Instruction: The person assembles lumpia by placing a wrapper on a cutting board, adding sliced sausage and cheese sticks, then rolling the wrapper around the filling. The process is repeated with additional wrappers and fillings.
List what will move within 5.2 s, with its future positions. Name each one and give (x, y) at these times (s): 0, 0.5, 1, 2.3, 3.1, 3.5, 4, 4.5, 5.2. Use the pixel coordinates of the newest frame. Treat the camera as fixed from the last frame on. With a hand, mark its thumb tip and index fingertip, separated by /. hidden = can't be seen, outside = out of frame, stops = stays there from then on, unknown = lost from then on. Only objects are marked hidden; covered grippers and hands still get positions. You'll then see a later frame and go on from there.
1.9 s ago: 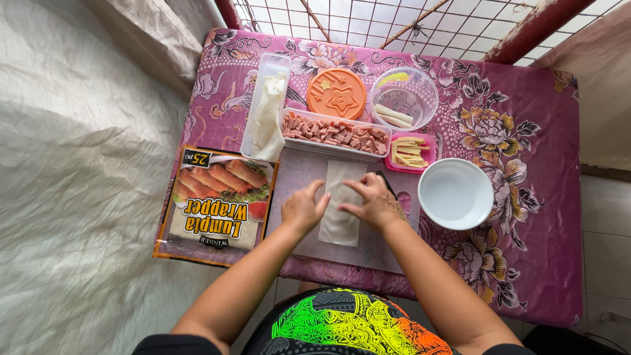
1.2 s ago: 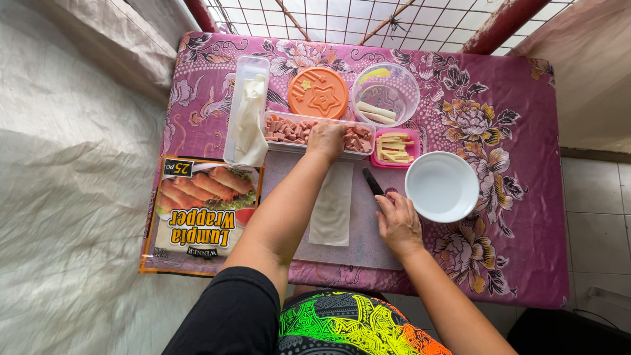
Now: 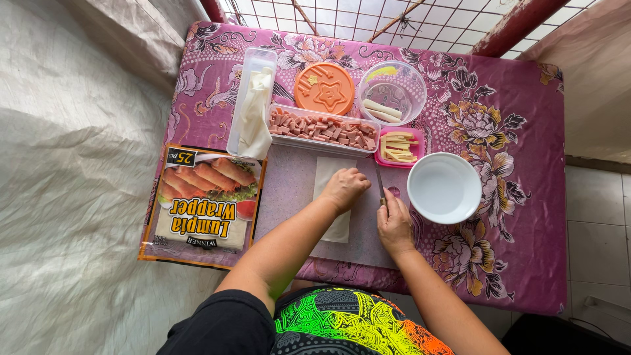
small wooden-handled knife: (383, 199) (356, 208) (339, 221) (358, 209) (356, 211) (357, 213) (359, 212) (366, 206) (336, 218)
pink sausage piece: (353, 186) (340, 191) (318, 207) hidden (326, 228) stops
pink sausage piece: hidden hidden hidden hidden hidden hidden hidden (344, 145) (323, 193)
left hand: (360, 189)/(367, 186) (339, 194)/(339, 190) (316, 211)/(317, 199) (320, 224)/(322, 216) (327, 234)/(328, 227) (356, 152)/(358, 149) (361, 141)/(365, 140) (343, 141)/(349, 138) (319, 193)/(325, 189)
right hand: (383, 207)/(384, 190) (354, 219)/(353, 198) (340, 233)/(332, 215) (362, 221)/(354, 203) (363, 225)/(356, 205) (365, 226)/(357, 203) (363, 223)/(357, 201) (364, 217)/(361, 199) (337, 228)/(336, 212)

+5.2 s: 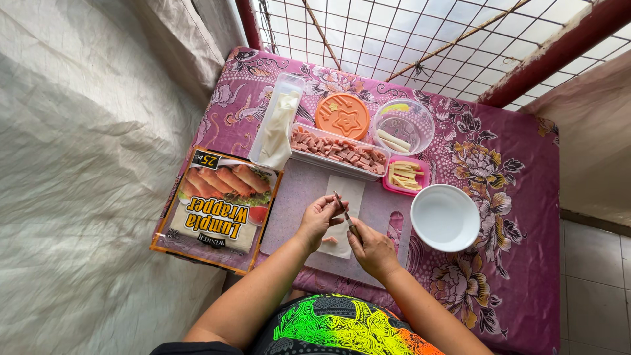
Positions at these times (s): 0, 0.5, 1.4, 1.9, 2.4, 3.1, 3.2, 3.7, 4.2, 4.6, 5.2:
small wooden-handled knife: (350, 224) (351, 226) (380, 210) (385, 212) (385, 212) (385, 212) (385, 212) (385, 212) (385, 212) (377, 203) (368, 233)
pink sausage piece: (338, 200) (340, 200) hidden hidden hidden hidden hidden (353, 236) stops
small cheese stick: hidden hidden hidden hidden hidden hidden hidden hidden (403, 169) (354, 213) (344, 209)
left hand: (334, 201)/(339, 198) (336, 200)/(342, 198) (349, 236)/(351, 231) (332, 236)/(334, 231) (336, 236)/(332, 232) (331, 237)/(332, 233) (331, 236)/(333, 232) (331, 212)/(329, 211) (348, 200)/(347, 200) (351, 206)/(352, 203) (338, 210)/(340, 206)
right hand: (349, 234)/(349, 219) (348, 233)/(349, 219) (376, 222)/(382, 203) (349, 237)/(350, 233) (341, 240)/(344, 236) (337, 241)/(341, 236) (337, 242)/(341, 232) (405, 175)/(408, 171) (401, 171)/(404, 170) (368, 211)/(369, 203) (374, 245)/(370, 232)

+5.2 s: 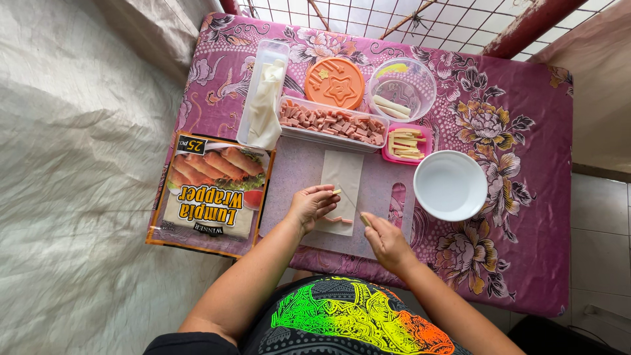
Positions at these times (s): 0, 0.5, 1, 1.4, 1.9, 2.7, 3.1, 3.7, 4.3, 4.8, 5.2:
small wooden-handled knife: (362, 214) (356, 219) (361, 224) (348, 227) (362, 230) (382, 197) (374, 193) (376, 194) (377, 195) (352, 200) (344, 208)
small cheese stick: (336, 191) (338, 194) (335, 199) (330, 200) (332, 213) stops
left hand: (330, 192)/(332, 187) (330, 194)/(333, 189) (332, 198)/(335, 193) (325, 202)/(327, 195) (327, 214)/(338, 208) (400, 149)/(407, 145) (362, 131)/(367, 125) (345, 131)/(348, 129) (349, 127)/(347, 126) (330, 173)/(334, 168) (325, 183)/(328, 177)
right hand: (367, 227)/(364, 213) (363, 231)/(354, 217) (367, 236)/(361, 222) (357, 239)/(348, 224) (372, 245)/(368, 222) (382, 210)/(388, 192) (378, 210)/(384, 192) (379, 207)/(382, 191) (379, 205)/(380, 191) (359, 211)/(353, 197) (351, 218)/(346, 204)

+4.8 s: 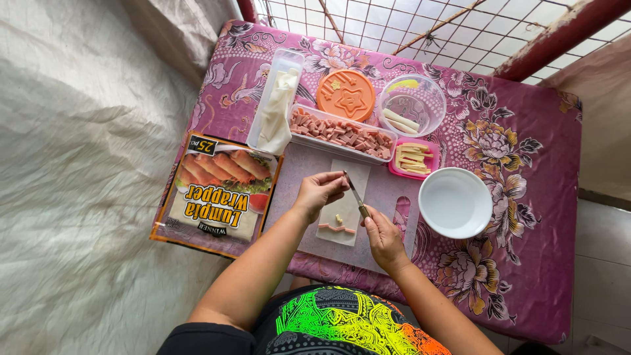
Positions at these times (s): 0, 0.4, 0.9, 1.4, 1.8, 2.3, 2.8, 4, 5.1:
small wooden-handled knife: (362, 207) (343, 218) (347, 224) (379, 212) (400, 202) stops
pink sausage piece: (345, 176) (337, 185) (335, 185) (346, 216) (344, 219) (342, 224) (345, 223) stops
left hand: (340, 180)/(344, 175) (335, 189)/(338, 184) (335, 193)/(339, 186) (349, 221)/(349, 214) (345, 224)/(349, 212) (331, 222)/(341, 208) (330, 224)/(340, 210) (339, 229)/(345, 212) (333, 235)/(335, 230)
right hand: (368, 218)/(363, 205) (359, 225)/(355, 211) (361, 225)/(348, 220) (383, 223)/(389, 204) (354, 224)/(354, 218) (349, 225)/(350, 219) (350, 231)/(353, 227) (348, 245)/(353, 228) (352, 243)/(356, 237)

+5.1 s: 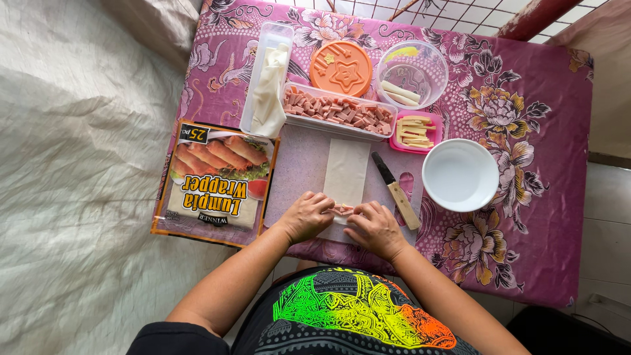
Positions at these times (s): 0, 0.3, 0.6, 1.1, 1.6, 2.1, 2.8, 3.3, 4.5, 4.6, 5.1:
white lumpia wrapper sheet: (345, 182) (345, 181) (345, 179) (346, 177) (346, 177) (346, 176) (345, 172) (346, 171) (347, 165) (348, 162) (347, 175)
left hand: (329, 221)/(330, 217) (332, 216)/(333, 211) (337, 216)/(334, 206) (333, 202)/(336, 195) (338, 209)/(332, 208) (336, 201)/(333, 197) (331, 193)/(332, 189) (335, 194)/(336, 192) (339, 179)/(339, 178) (341, 177)/(343, 172) (334, 185)/(337, 184)
right hand: (348, 229)/(352, 222) (346, 223)/(347, 219) (348, 217)/(349, 211) (349, 207)/(346, 204) (345, 212)/(348, 208) (351, 203)/(349, 198) (355, 195)/(351, 193) (349, 197)/(349, 192) (353, 185)/(352, 180) (354, 180)/(352, 175) (354, 193)/(353, 186)

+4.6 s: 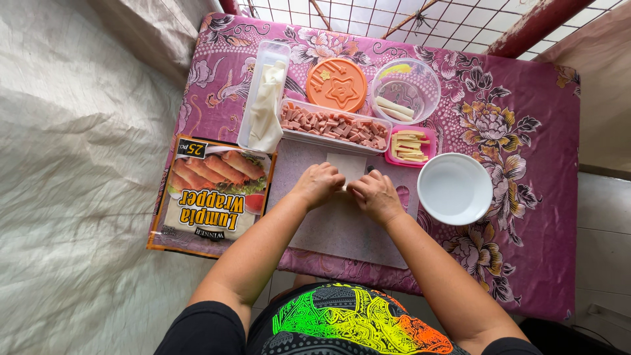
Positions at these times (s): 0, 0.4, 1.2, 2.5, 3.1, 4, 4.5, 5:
white lumpia wrapper sheet: (346, 176) (345, 188) (344, 188) (355, 204) (361, 210) (368, 212) (374, 204) (373, 203)
left hand: (339, 190)/(340, 185) (332, 198)/(335, 197) (331, 194)/(337, 189) (340, 208)/(347, 201) (348, 205)/(354, 204) (355, 206)/(364, 204) (362, 206)/(376, 202) (357, 205)/(367, 201)
right hand: (352, 193)/(350, 188) (351, 206)/(351, 199) (351, 203)/(349, 195) (362, 214)/(360, 207) (383, 212)/(381, 199) (370, 205)/(373, 199) (377, 196)/(379, 184) (428, 189)/(429, 182)

